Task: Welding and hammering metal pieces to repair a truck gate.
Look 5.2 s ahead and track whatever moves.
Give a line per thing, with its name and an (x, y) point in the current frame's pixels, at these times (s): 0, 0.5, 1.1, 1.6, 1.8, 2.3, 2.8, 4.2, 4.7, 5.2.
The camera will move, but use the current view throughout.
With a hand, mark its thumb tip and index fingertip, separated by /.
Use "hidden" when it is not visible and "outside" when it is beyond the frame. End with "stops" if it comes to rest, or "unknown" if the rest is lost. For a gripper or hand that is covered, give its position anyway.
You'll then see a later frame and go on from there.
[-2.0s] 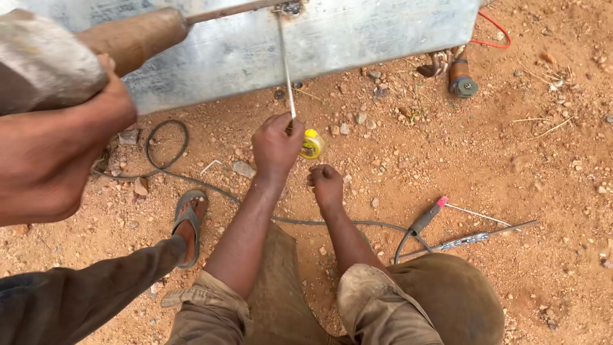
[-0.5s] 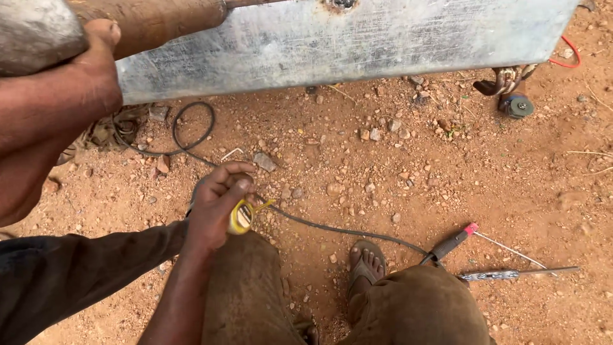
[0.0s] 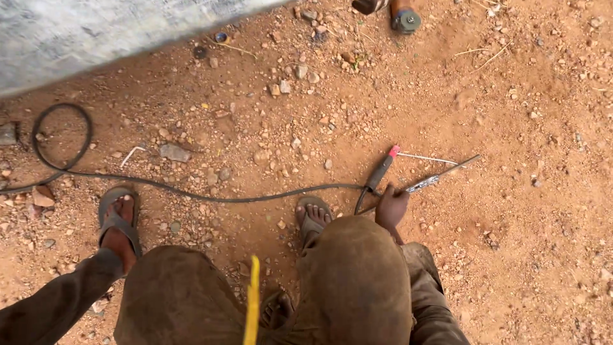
yellow tape measure: (201, 251) (265, 343) hidden hidden hidden hidden hidden hidden hidden hidden
red and black welding electrode holder: (382, 169) (418, 164) (429, 213) (337, 167) (337, 164) (338, 171) (330, 185) (331, 179) (331, 176) (334, 189)
right hand: (372, 176)/(385, 186) (395, 192)/(407, 185) (426, 233)/(431, 199) (356, 179)/(365, 150) (358, 172)/(369, 145) (358, 179)/(368, 152) (351, 191)/(358, 163) (352, 183)/(363, 158) (352, 183)/(360, 154) (348, 198)/(356, 167)

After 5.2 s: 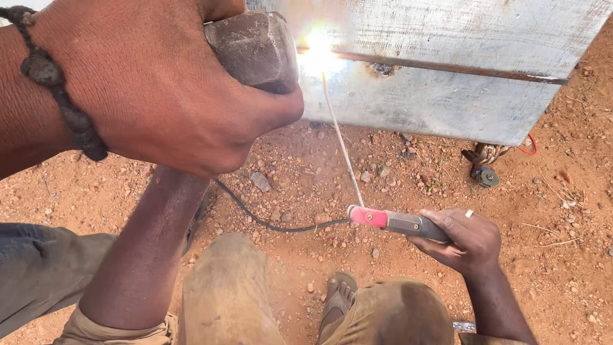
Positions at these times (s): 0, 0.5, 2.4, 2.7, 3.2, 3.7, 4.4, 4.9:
yellow tape measure: hidden hidden (410, 104) (405, 102) (406, 101) (415, 91) (411, 90) (411, 83)
red and black welding electrode holder: (399, 223) (399, 236) hidden hidden hidden hidden hidden outside
left hand: (185, 33)/(230, 52) (180, 29)/(214, 3) (430, 98)/(470, 54) (425, 100)/(461, 56) (436, 97)/(469, 54) (438, 97)/(470, 54) (441, 88)/(474, 48) (441, 84)/(468, 44)
right hand: (409, 233)/(424, 211) (408, 244)/(428, 227) (442, 265)/(455, 268) (479, 129)/(512, 102) (481, 96)/(510, 61) (500, 98)/(510, 61) (497, 146)/(506, 117) (458, 176)/(456, 162)

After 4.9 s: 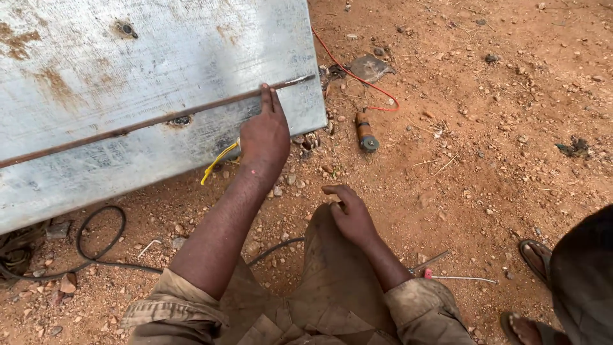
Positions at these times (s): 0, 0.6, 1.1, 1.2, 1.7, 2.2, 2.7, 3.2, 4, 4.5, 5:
yellow tape measure: (237, 145) (228, 156) (227, 152) (226, 154) (233, 145) (262, 175) (288, 203) (291, 208) (293, 209) (290, 210) (285, 206)
left hand: (266, 133)/(268, 90) (265, 143)/(274, 99) (266, 142)/(269, 100) (265, 143)/(272, 102) (272, 139)/(274, 100) (278, 154)/(281, 117) (287, 200)/(284, 198) (292, 199)/(283, 200) (253, 113)/(252, 108) (254, 112)/(251, 111) (259, 105)/(252, 101)
right hand: (332, 205)/(324, 191) (315, 86)/(309, 95) (320, 102)/(320, 91) (344, 127)/(347, 119) (348, 194)/(343, 191) (289, 181)/(291, 162) (287, 208)/(293, 188) (293, 206)/(297, 198) (295, 190)/(287, 200) (290, 194)/(282, 200) (291, 190)/(283, 194)

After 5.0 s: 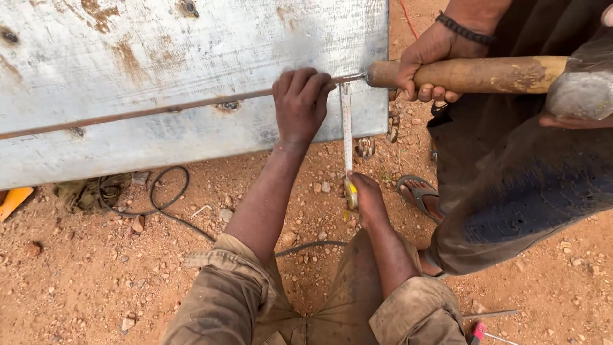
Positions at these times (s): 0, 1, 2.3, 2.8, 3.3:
yellow tape measure: (351, 194) (372, 200) hidden (413, 235) (413, 235)
red and black welding electrode holder: (477, 334) (477, 334) (506, 338) (517, 325) (501, 341)
left hand: (334, 85)/(327, 79) (349, 93)/(345, 93) (339, 108)/(343, 110) (369, 108)/(369, 109) (335, 123)/(343, 98)
right hand: (353, 174)/(344, 177) (367, 183)/(357, 186) (464, 312)/(490, 312) (493, 333)/(502, 337) outside

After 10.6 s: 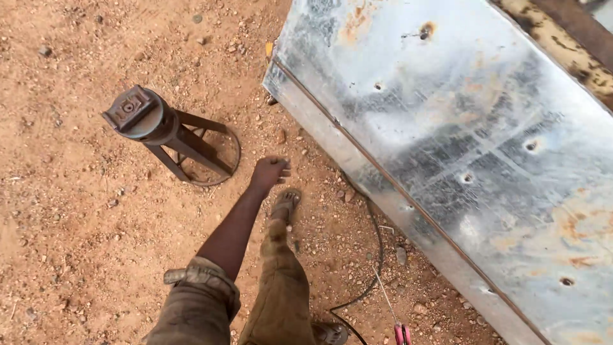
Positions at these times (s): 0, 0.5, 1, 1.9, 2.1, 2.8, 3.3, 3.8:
red and black welding electrode holder: hidden hidden hidden (328, 165) (320, 165) (316, 164) (321, 169) (310, 162)
left hand: (289, 160)/(291, 163) (300, 119)/(301, 123) (298, 114)/(298, 122) (290, 114)/(290, 124) stops

